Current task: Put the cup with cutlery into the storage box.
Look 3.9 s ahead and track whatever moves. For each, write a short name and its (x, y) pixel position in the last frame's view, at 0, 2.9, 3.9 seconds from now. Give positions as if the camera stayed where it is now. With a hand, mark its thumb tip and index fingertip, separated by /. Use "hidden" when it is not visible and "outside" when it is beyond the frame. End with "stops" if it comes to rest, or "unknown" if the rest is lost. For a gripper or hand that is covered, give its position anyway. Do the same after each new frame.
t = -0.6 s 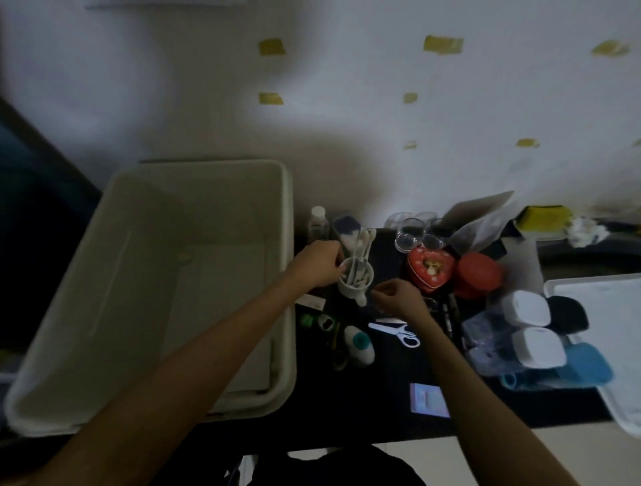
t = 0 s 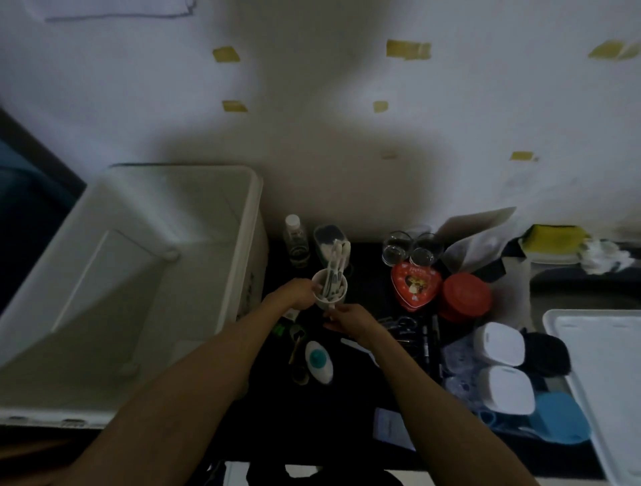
white cup with cutlery: (330, 288) (125, 357) (131, 356)
left hand: (312, 298)/(322, 291) (108, 346)/(101, 357) (126, 339)/(125, 345)
right hand: (328, 313)/(324, 319) (110, 364)/(134, 354) (129, 369)/(122, 361)

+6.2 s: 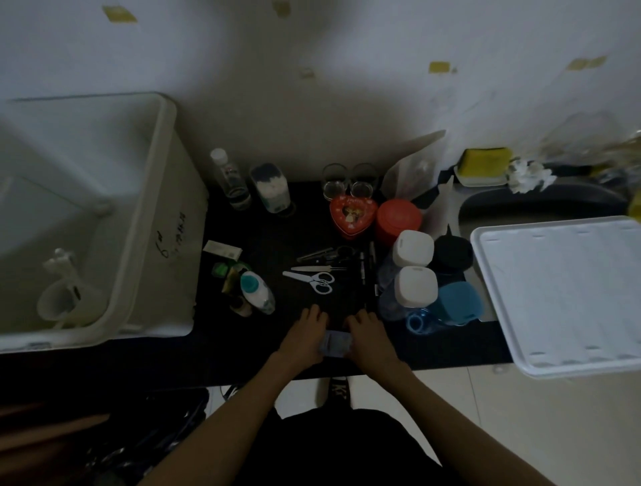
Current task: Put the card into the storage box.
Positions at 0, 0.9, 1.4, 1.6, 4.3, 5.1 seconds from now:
purple cartoon card: (335, 344) (307, 288) (165, 248) (44, 221) (121, 322) (121, 322)
left hand: (317, 351)/(321, 325) (287, 282)/(285, 263) (170, 269)/(159, 225) (52, 248)/(50, 204) (85, 303)/(101, 301) (256, 180)/(256, 172)
right hand: (346, 351)/(348, 330) (321, 290)/(321, 279) (189, 271)/(193, 224) (106, 247)/(98, 201) (124, 275)/(136, 281) (321, 135)/(332, 131)

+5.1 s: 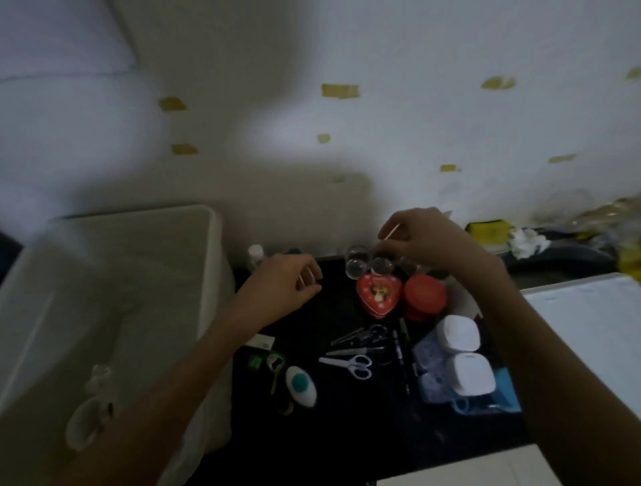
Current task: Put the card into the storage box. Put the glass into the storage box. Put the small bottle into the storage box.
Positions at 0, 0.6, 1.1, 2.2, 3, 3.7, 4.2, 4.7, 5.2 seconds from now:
clear drinking glass: (357, 262) (363, 258) (360, 259) (119, 286) (140, 431) (150, 437) (141, 437) stops
clear drinking glass: (382, 263) (379, 261) (372, 262) (177, 258) (180, 412) (187, 429) (182, 428) (176, 427) (176, 427)
left hand: (319, 288)/(318, 280) (375, 270)/(363, 236) (373, 274)/(364, 248) (115, 325)/(113, 260) (136, 450)/(156, 383) (147, 428)/(158, 396) (137, 448)/(152, 412) (119, 401)/(115, 385) (274, 394)/(266, 385)
right hand: (378, 246)/(384, 240) (387, 263)/(388, 241) (380, 263)/(377, 243) (156, 291)/(136, 240) (151, 434)/(176, 389) (152, 455)/(173, 443) unknown

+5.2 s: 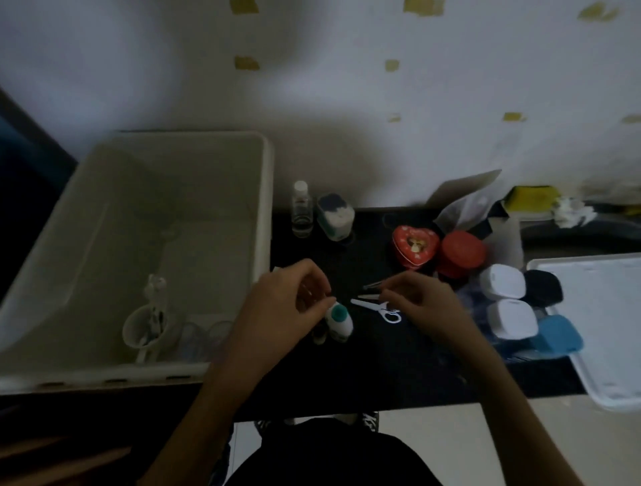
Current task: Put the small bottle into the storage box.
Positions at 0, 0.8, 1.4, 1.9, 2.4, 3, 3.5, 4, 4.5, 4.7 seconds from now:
small dark-capped bottle: (319, 333) (319, 324) (320, 297) (267, 248) (156, 294) (151, 288) (154, 287) (219, 285) (249, 303) (247, 303)
gold cosmetic tube: hidden hidden (331, 278) (311, 211) (228, 284) (252, 341) (252, 344) stops
left hand: (335, 302)/(329, 292) (338, 338)/(319, 309) (331, 288)/(330, 283) (286, 239)/(278, 229) (175, 299)/(165, 281) (168, 293)/(162, 274) (171, 293)/(165, 274) (220, 291)/(229, 279) (254, 319)/(254, 306) (252, 322)/(252, 308)
right hand: (385, 296)/(383, 291) (353, 334)/(358, 311) (359, 278)/(358, 266) (318, 189)/(317, 178) (214, 268)/(213, 259) (239, 338)/(254, 327) (243, 336)/(246, 325) (234, 266)/(235, 253) (235, 245)/(241, 245) (238, 247)/(242, 245)

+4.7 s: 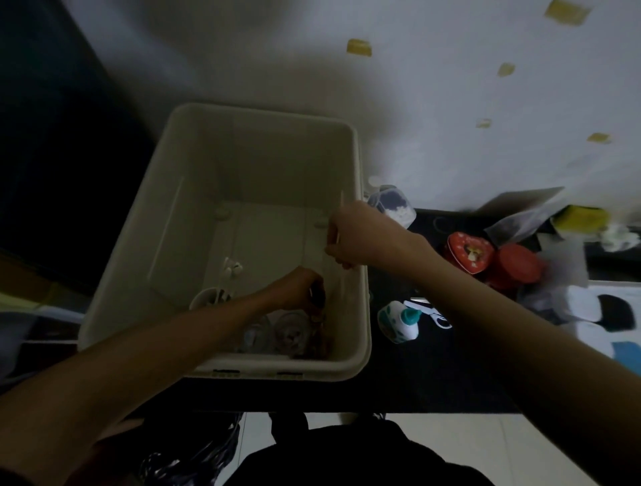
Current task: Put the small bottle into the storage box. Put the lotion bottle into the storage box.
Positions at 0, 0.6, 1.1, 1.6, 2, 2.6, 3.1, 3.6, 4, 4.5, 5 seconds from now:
small dark-capped bottle: (317, 298) (319, 305) (318, 321) stops
white lotion bottle with teal cap: (399, 322) (399, 322) (399, 322) (399, 322) (399, 322) (397, 320) (425, 236) (289, 154) (221, 203) (216, 228) (211, 250)
left hand: (320, 316)/(318, 302) (322, 319)/(317, 301) (322, 314)/(321, 307) (310, 303)/(312, 308) (302, 283)/(313, 287) (328, 228)/(344, 230) (442, 269)/(431, 209) (312, 198)/(292, 127) (218, 226)/(208, 193) (183, 237)/(184, 234) (191, 258)/(188, 254)
right hand: (334, 243)/(335, 241) (325, 245)/(334, 247) (321, 246)/(334, 248) (320, 246)/(333, 249) (390, 221)/(393, 223) (408, 331)/(408, 311) (447, 236)/(451, 210) (292, 140)/(295, 107) (200, 188)/(223, 176) (194, 234)/(204, 228) (204, 265)/(210, 253)

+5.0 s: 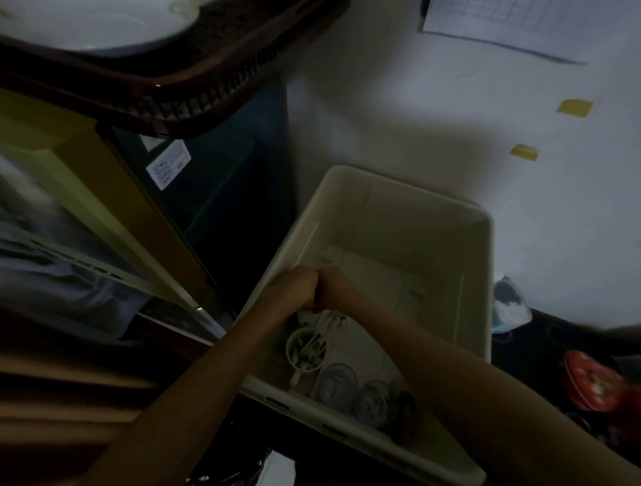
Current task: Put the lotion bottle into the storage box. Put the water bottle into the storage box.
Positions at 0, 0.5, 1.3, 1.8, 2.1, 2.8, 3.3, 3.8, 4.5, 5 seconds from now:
white lotion bottle with teal cap: (321, 295) (309, 309) stops
clear water bottle with white lid: outside outside outside outside outside outside (388, 248) (352, 260) (338, 276) (338, 276)
blue water bottle: outside outside outside outside outside outside (438, 271) (384, 286) (361, 285) (361, 285)
left hand: (309, 299)/(303, 292) (320, 293)/(322, 276) outside outside outside outside (415, 212)/(422, 223) (375, 250)/(348, 252) (347, 264)/(336, 259) (353, 274)/(341, 264)
right hand: (313, 306)/(319, 296) (355, 280)/(345, 270) outside outside outside outside (456, 224)/(431, 243) (381, 264)/(380, 277) (364, 268)/(375, 280) (368, 269)/(374, 282)

